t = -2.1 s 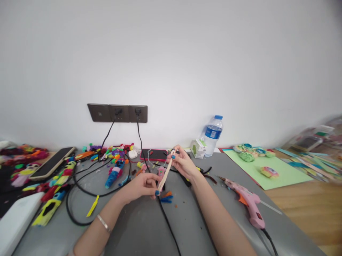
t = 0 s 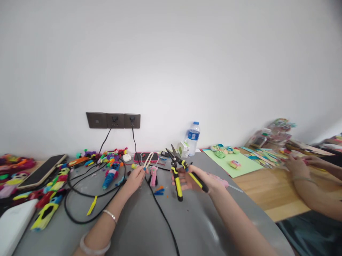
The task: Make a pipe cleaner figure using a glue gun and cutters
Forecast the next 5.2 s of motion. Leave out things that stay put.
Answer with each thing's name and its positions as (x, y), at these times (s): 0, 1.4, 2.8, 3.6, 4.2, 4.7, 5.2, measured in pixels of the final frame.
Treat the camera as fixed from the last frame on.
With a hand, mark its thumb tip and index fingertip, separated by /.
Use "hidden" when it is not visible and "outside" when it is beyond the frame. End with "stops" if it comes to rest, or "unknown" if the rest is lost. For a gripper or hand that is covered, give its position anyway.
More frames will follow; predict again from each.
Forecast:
beige pipe cleaner piece: hidden hidden (151, 161) (145, 170) stops
left hand: (149, 168)/(147, 174) (144, 170)/(146, 174) (148, 167)/(150, 170) (148, 166)/(146, 169) (145, 163)/(141, 166) (146, 165)/(144, 168) (149, 169)/(148, 162)
right hand: (183, 169)/(176, 175) (171, 169)/(172, 171) (154, 155)/(152, 159) (154, 155)/(155, 157) (146, 168)/(147, 169) (145, 169)/(146, 169) (147, 165)/(150, 166)

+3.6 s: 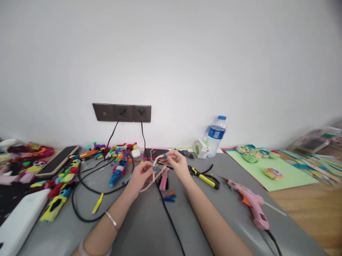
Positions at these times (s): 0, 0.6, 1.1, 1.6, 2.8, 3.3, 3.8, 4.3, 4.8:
beige pipe cleaner: (156, 161) (154, 163) (157, 166) (159, 163) (161, 166) (161, 167) (160, 169) (161, 174) (157, 163)
left hand: (157, 167)/(154, 169) (153, 164)/(150, 166) (155, 165)/(153, 168) (158, 171)/(158, 162) (162, 175)/(160, 176) (162, 176)/(160, 178) (162, 178)/(161, 178) (161, 187)/(160, 187) (157, 174)/(156, 170)
right hand: (165, 155)/(166, 156) (155, 169)/(156, 169) (153, 171)/(155, 170) (156, 167)/(159, 167) (160, 164)/(161, 165) (160, 163)/(162, 164) (160, 164)/(162, 163) (162, 170)/(160, 169) (173, 158)/(171, 153)

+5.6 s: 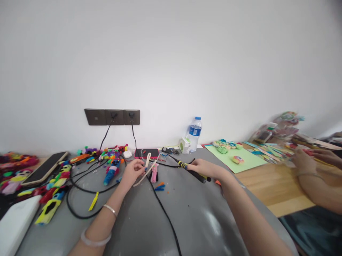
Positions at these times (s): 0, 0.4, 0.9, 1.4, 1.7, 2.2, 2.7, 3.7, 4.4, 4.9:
beige pipe cleaner: (148, 161) (149, 162) (151, 164) (151, 164) (154, 165) (161, 174) stops
beige pipe cleaner piece: (146, 174) (146, 174) (146, 174) (146, 174) (149, 170) (152, 166) (151, 167) (143, 160) (145, 159) (147, 162)
yellow and black cutters: (188, 169) (174, 179) (170, 181) (171, 185) (181, 176) (186, 172) (176, 170) (185, 168) stops
left hand: (147, 169)/(144, 166) (145, 170)/(145, 168) (146, 170)/(148, 169) (146, 168)/(149, 170) (149, 171)/(152, 170) (146, 172)/(149, 171) (146, 174)/(147, 175) (141, 158)/(140, 159) (133, 159)/(134, 155) (144, 160)/(143, 160)
right hand: (184, 167)/(189, 174) (180, 173)/(168, 183) (174, 179)/(165, 185) (168, 188)/(165, 187) (176, 177)/(177, 176) (180, 176)/(184, 171) (175, 175)/(181, 170) (147, 165)/(147, 164) (154, 156)/(153, 158) (147, 162)/(148, 164)

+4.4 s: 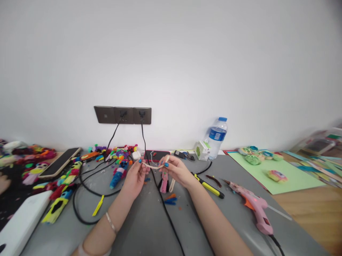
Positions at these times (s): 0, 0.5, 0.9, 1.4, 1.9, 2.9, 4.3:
beige pipe cleaner piece: (154, 167) (156, 172) (157, 173) (158, 176) (158, 177) (164, 165) (163, 164)
left hand: (142, 162)/(142, 158) (153, 166)/(152, 165) (154, 166)/(153, 168) (156, 168)/(155, 169) (157, 169)/(156, 170) (159, 173)/(154, 177) (155, 170)/(156, 169)
right hand: (164, 163)/(163, 164) (156, 169)/(157, 171) (156, 169)/(157, 172) (156, 173)/(158, 174) (156, 176)/(159, 176) (163, 164)/(164, 165) (161, 164)/(160, 166)

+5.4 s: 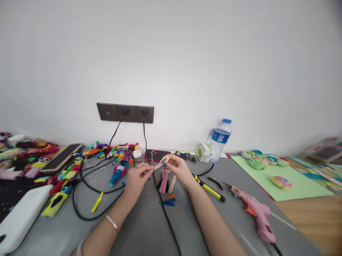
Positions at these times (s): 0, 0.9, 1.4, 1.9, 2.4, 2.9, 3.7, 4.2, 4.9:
beige pipe cleaner piece: (161, 163) (161, 164) (161, 165) (159, 167) (160, 166) (159, 163) (154, 160) stops
yellow and black cutters: (206, 186) (206, 186) (206, 186) (206, 186) (206, 186) (194, 192) (179, 188) (173, 179) (191, 162)
left hand: (153, 168)/(156, 169) (153, 171)/(152, 174) (152, 172)/(153, 176) (150, 175)/(150, 179) (157, 174)/(153, 178) (157, 173)/(153, 175) (153, 169)/(149, 171) (148, 168)/(148, 170) (152, 169)/(149, 171)
right hand: (163, 164)/(165, 163) (161, 164)/(165, 163) (159, 164)/(166, 163) (162, 160)/(164, 162) (174, 151)/(171, 153) (187, 193)/(197, 180) (177, 180)/(172, 188) (169, 172)/(168, 180) (184, 158)/(186, 161)

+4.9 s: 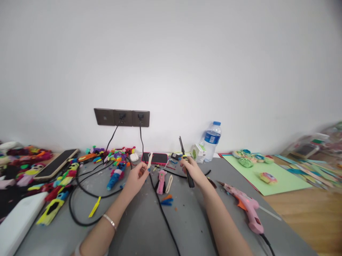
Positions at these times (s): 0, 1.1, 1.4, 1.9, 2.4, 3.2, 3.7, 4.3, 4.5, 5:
beige pipe cleaner piece: (150, 161) (157, 173) (158, 174) (160, 176) (166, 166) (167, 166) (163, 170) (160, 179) stops
yellow and black cutters: (185, 162) (194, 171) stops
short blue pipe cleaner piece: (168, 201) (168, 201) (168, 201) (168, 201) (168, 201) (162, 179) (159, 173) stops
left hand: (149, 171)/(147, 173) (151, 176)/(157, 176) (151, 176)/(155, 178) (152, 178)/(156, 180) (155, 181)/(160, 181) (157, 181)/(162, 180) (155, 174)/(156, 173) (156, 174)/(155, 172) (155, 174)/(155, 171) (155, 171)/(153, 170)
right hand: (180, 159)/(182, 162) (165, 170)/(161, 165) (162, 173)/(160, 173) (161, 176)/(159, 174) (168, 165)/(167, 165) (169, 164)/(169, 165) (162, 171)/(165, 170) (160, 174)/(164, 174) stops

